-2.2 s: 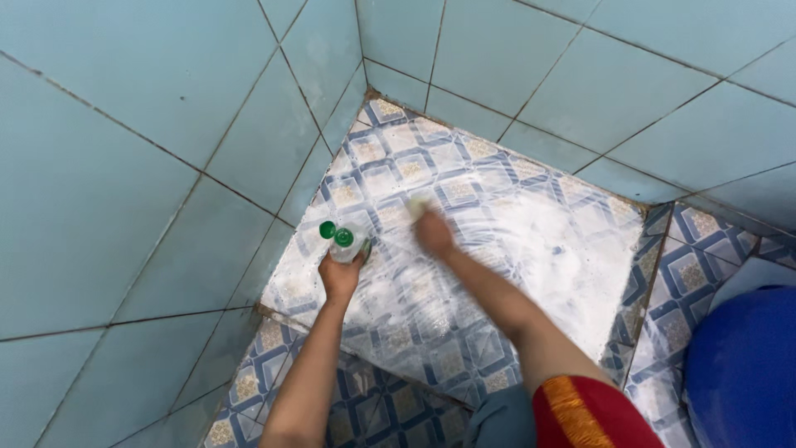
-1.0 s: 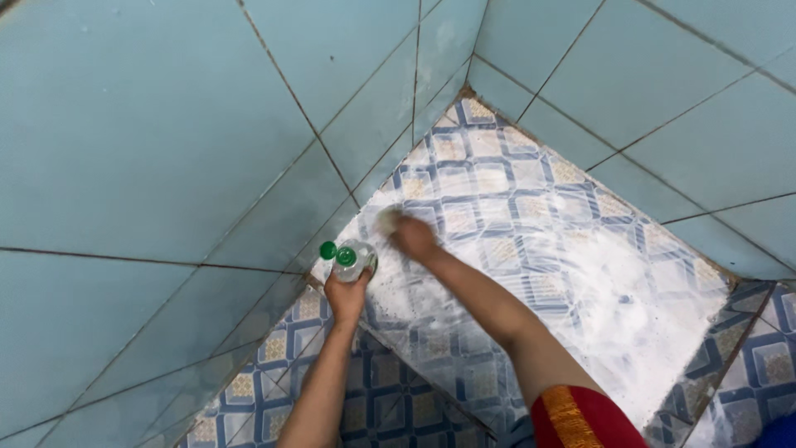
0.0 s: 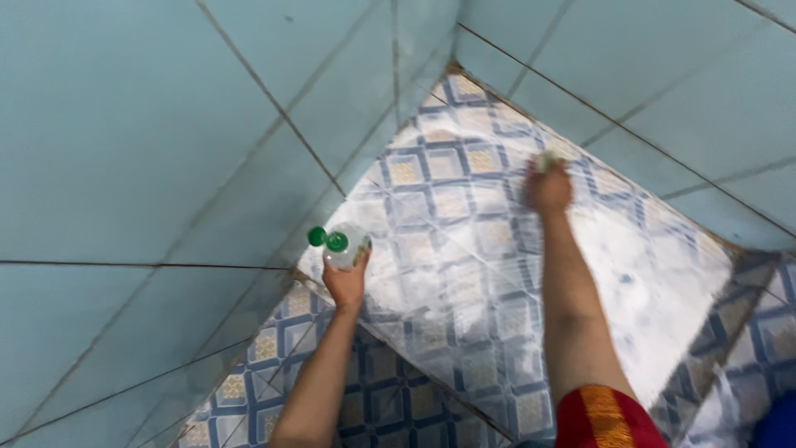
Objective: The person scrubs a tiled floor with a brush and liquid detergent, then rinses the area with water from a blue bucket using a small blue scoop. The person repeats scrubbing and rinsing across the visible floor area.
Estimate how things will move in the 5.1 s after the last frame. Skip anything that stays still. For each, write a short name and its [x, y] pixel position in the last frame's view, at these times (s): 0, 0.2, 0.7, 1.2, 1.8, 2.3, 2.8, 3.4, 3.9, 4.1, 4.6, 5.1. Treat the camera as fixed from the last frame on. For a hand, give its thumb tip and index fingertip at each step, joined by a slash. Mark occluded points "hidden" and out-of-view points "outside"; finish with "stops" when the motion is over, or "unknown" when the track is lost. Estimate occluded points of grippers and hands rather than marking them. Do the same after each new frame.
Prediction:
clear detergent bottle with green flip cap: [346, 248] [376, 238] [526, 170] [491, 204] [508, 208] [514, 208] [523, 200] [498, 175] [506, 184] [531, 195] [536, 216] [605, 269]
pale green scrub brush with pink bristles: [545, 167] [618, 236] [468, 270] [594, 310] [683, 356] [665, 297] [570, 195] [488, 205] [664, 306] [478, 274] [627, 344] [677, 419]
left hand: [370, 249]/[343, 241] [399, 240]/[374, 225] [526, 197]/[515, 160] [498, 222]/[484, 184] [517, 223]/[508, 193] [527, 211]/[516, 191] [534, 207]/[519, 183] [509, 185]/[489, 161] [513, 201]/[502, 173] [535, 210]/[525, 181] [542, 230]/[538, 200] [604, 284]/[608, 256]
right hand: [533, 169]/[549, 163] [609, 215]/[631, 225] [481, 280]/[489, 259] [581, 312]/[583, 306] [673, 334]/[693, 355] [640, 288]/[649, 286] [574, 205]/[586, 197] [490, 213]/[504, 197] [641, 293]/[661, 301] [494, 283]/[498, 269] [614, 339]/[618, 346] [653, 398]/[664, 415]

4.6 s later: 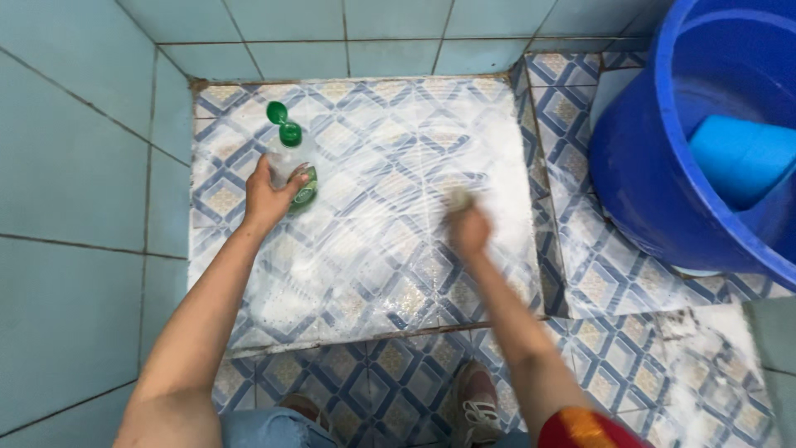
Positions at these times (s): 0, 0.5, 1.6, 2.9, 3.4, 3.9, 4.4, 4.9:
clear detergent bottle with green flip cap: [294, 169] [383, 165] [438, 170] [452, 181] [454, 176] [443, 179] [440, 176] [444, 168]
pale green scrub brush with pink bristles: [459, 203] [518, 228] [543, 254] [540, 295] [541, 287] [533, 262] [532, 245] [504, 240]
left hand: [307, 176]/[285, 156] [389, 178]/[377, 155] [441, 183]/[433, 160] [456, 193]/[449, 170] [457, 190]/[449, 168] [446, 190]/[437, 165] [444, 188]/[435, 166] [445, 182]/[435, 157]
right hand: [447, 207]/[456, 209] [495, 226]/[512, 230] [531, 250]/[551, 251] [533, 283]/[556, 284] [530, 282]/[554, 284] [527, 258]/[548, 262] [529, 245]/[549, 250] [491, 247]/[506, 248]

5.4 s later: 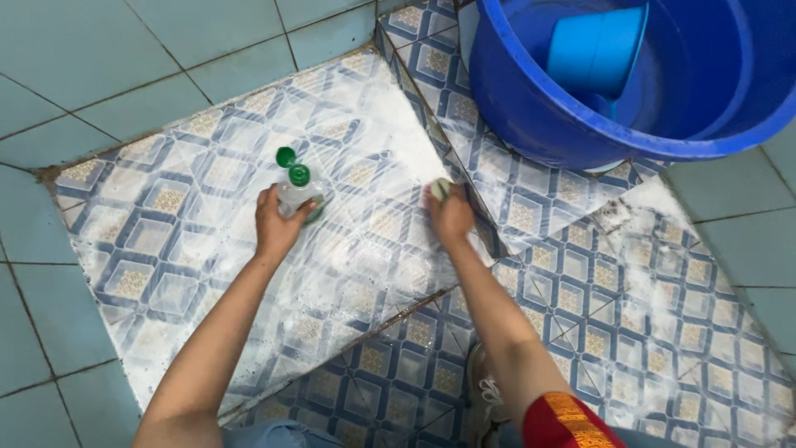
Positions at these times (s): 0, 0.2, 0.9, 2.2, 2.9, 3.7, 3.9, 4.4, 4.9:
clear detergent bottle with green flip cap: [301, 195] [298, 202] [305, 212] stops
pale green scrub brush with pink bristles: [440, 192] [371, 202] [369, 209] stops
small light blue water scoop: [597, 51] [597, 51] [592, 66] [551, 38] outside [8, 262] outside outside hidden
left hand: [313, 205]/[286, 185] [311, 213]/[278, 193] [386, 206]/[369, 215] [413, 163]/[403, 158] [220, 155]/[227, 152] [141, 245]/[147, 241] [137, 248]/[142, 244] [135, 236]/[142, 232] [147, 273]/[158, 270]
right hand: [420, 198]/[436, 193] [365, 210]/[379, 194] [592, 57]/[614, 46] [543, 68]/[544, 76] [432, 3]/[443, 7] [151, 229]/[156, 212] [138, 219]/[130, 205] [151, 167]/[140, 156] outside

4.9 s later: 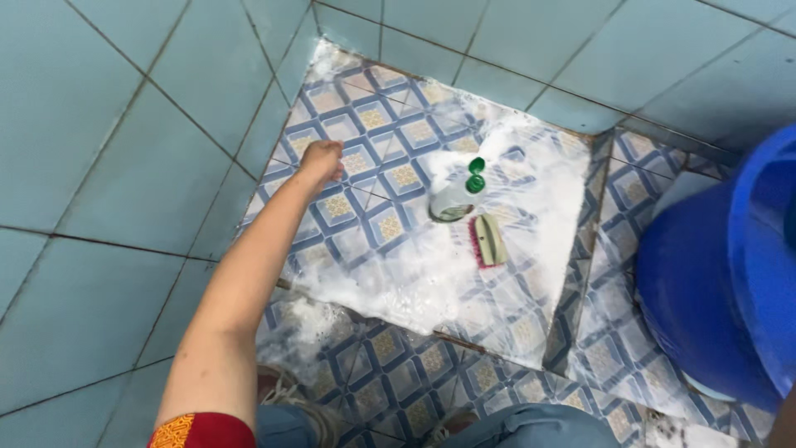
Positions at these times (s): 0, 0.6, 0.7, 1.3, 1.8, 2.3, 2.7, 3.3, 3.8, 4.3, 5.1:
clear detergent bottle with green flip cap: [455, 200] [455, 200] [455, 200] [455, 200] [455, 200] [455, 200] [455, 200] [455, 200] [455, 200] [474, 207] [447, 192]
small light blue water scoop: hidden hidden hidden [561, 59] [346, 162] [406, 104] [558, 55] outside outside [790, 157] [537, 145]
left hand: [341, 145]/[344, 150] [333, 143]/[334, 150] [319, 143]/[321, 155] [304, 147]/[310, 151] [303, 187]/[312, 190] [348, 174]/[352, 170] [399, 188]/[401, 183] [451, 237]/[447, 204] [452, 242]/[438, 209] [479, 224]/[469, 189] [460, 204]/[450, 180]
right hand: [766, 165]/[768, 179] [609, 179]/[610, 186] [608, 181]/[607, 187] [588, 85]/[582, 86] [373, 205]/[378, 195] [424, 153]/[429, 142] [572, 117]/[568, 114] outside outside outside [557, 181]/[548, 175]

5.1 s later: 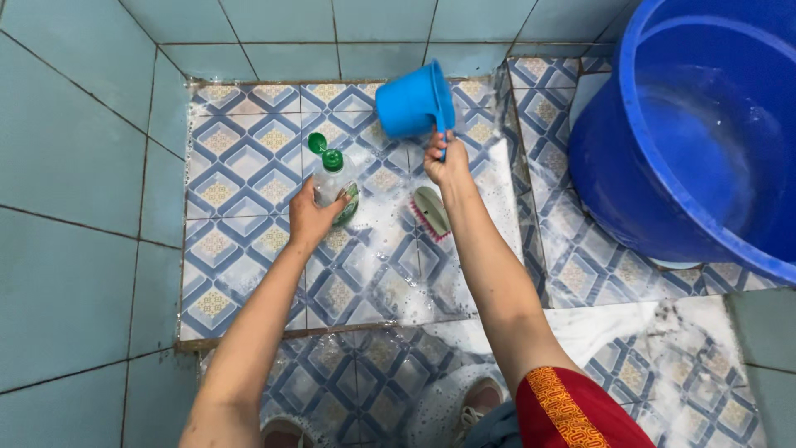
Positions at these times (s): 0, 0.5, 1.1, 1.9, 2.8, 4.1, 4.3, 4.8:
clear detergent bottle with green flip cap: [335, 188] [338, 190] [324, 199] [333, 197] [281, 203] [281, 235] [284, 223] [289, 226]
pale green scrub brush with pink bristles: [430, 213] [430, 213] [430, 213] [430, 213] [414, 211] [335, 245] [327, 262] [336, 264]
small light blue water scoop: [414, 102] [415, 106] [389, 116] [774, 62] [657, 116] stops
left hand: [347, 197]/[329, 177] [352, 198]/[332, 182] [337, 208]/[312, 191] [349, 205]/[326, 183] [285, 192]/[270, 183] [304, 237]/[272, 219] [293, 245]/[267, 222] [292, 249]/[270, 226]
right hand: [447, 129]/[436, 127] [453, 140]/[441, 137] [414, 170]/[404, 159] [688, 92]/[677, 92] [409, 232]/[426, 198] [359, 252]/[361, 248] [336, 266]/[338, 269] [350, 273]/[345, 257]

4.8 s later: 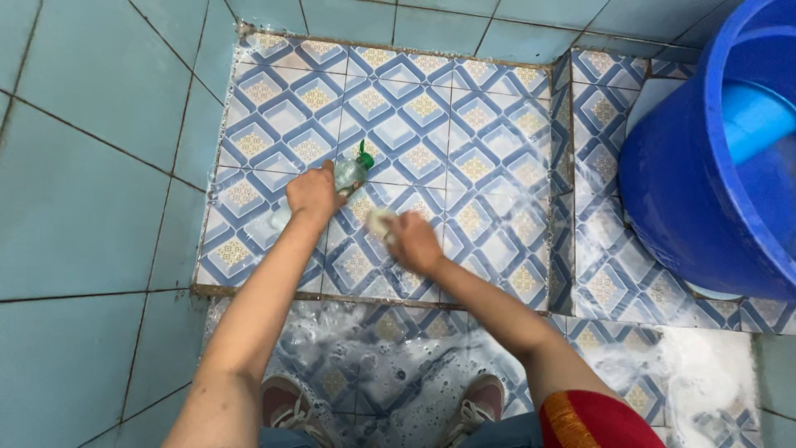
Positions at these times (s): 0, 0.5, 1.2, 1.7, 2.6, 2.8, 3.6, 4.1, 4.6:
clear detergent bottle with green flip cap: [346, 178] [289, 156] [249, 146] [228, 159] [436, 146] [445, 151] [302, 188] [162, 332] [167, 393]
pale green scrub brush with pink bristles: [381, 224] [387, 180] [309, 202] [385, 128] [412, 214] [522, 188] [450, 155] [244, 339] [259, 355]
left hand: [346, 200]/[327, 175] [307, 149]/[270, 138] [270, 140]/[227, 132] [244, 154]/[196, 142] [454, 156]/[426, 118] [460, 164]/[435, 122] [328, 190]/[291, 176] [188, 321]/[135, 320] [189, 384]/[150, 378]
right hand: [395, 235]/[392, 218] [396, 198]/[402, 190] [341, 206]/[333, 195] [388, 145]/[396, 128] [409, 235]/[408, 217] [494, 210]/[504, 194] [429, 165]/[449, 148] [273, 342]/[265, 327] [295, 357]/[292, 355]

